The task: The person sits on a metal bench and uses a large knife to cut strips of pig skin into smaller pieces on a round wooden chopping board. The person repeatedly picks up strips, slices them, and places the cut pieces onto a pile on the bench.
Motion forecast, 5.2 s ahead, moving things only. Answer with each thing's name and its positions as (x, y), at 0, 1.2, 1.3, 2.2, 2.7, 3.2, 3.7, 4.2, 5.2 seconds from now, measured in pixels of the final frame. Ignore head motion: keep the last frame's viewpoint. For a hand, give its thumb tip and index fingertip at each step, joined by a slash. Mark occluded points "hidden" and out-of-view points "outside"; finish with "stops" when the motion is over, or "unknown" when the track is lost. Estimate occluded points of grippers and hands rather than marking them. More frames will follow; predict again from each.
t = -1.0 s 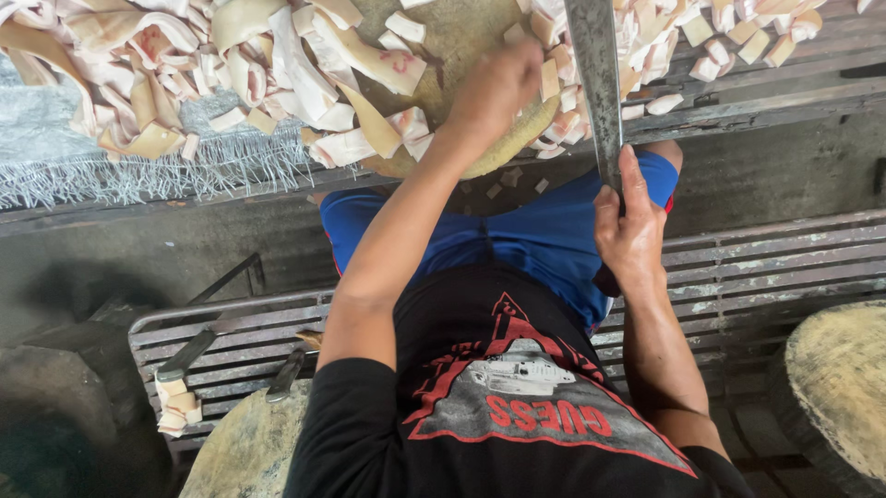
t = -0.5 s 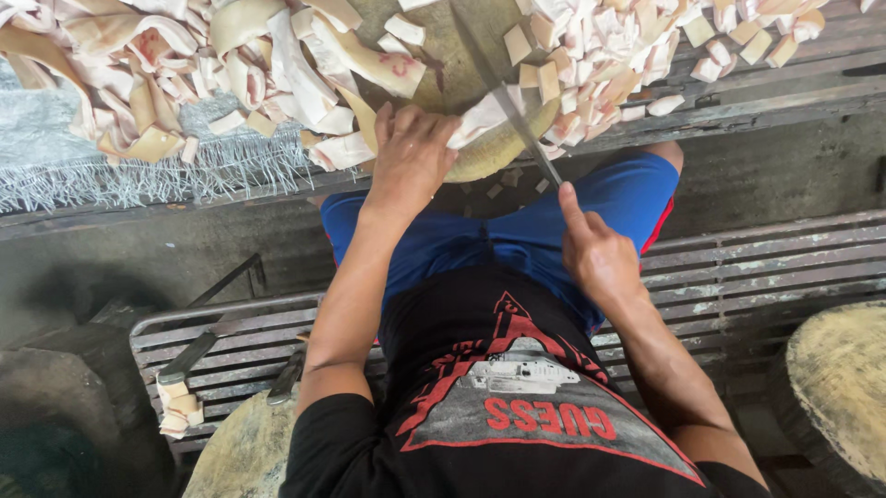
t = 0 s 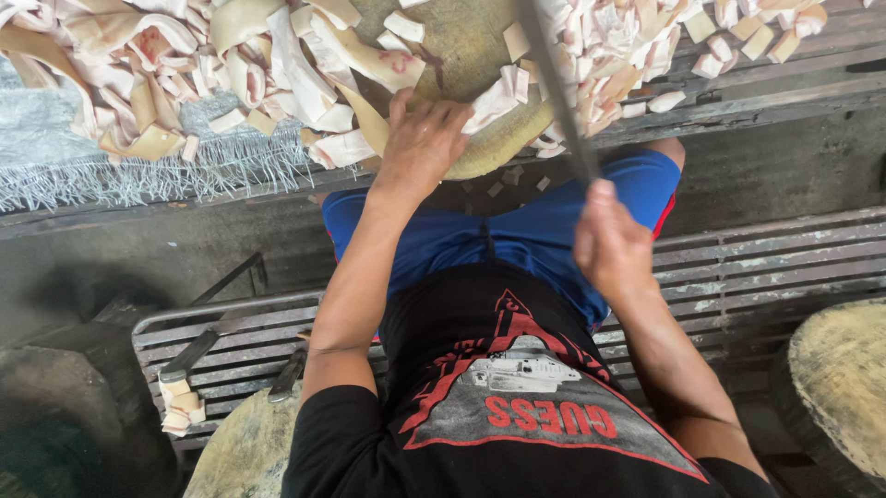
large steel knife: (554, 90) (495, 110) (512, 100) (493, 135) (595, 89) (653, 75) (495, 11) outside outside
strip of pig skin: (485, 108) (437, 141) (427, 144) (427, 149) hidden hidden hidden hidden hidden
pile of cut pig skin pieces: (630, 50) (630, 50) (630, 50) (630, 50) (630, 50) (616, 27) (634, 17) outside outside
left hand: (463, 137)/(466, 111) (439, 126)/(433, 102) (408, 110)/(412, 79) (427, 175)/(419, 123) (469, 175)/(455, 121) (590, 60)/outside outside (570, 90)/(582, 32) outside
right hand: (586, 212)/(598, 171) (564, 228)/(560, 182) (576, 223)/(578, 178) (562, 248)/(563, 209) (614, 202)/(629, 155) (636, 172)/(671, 121) (504, 34)/outside (566, 61)/outside outside

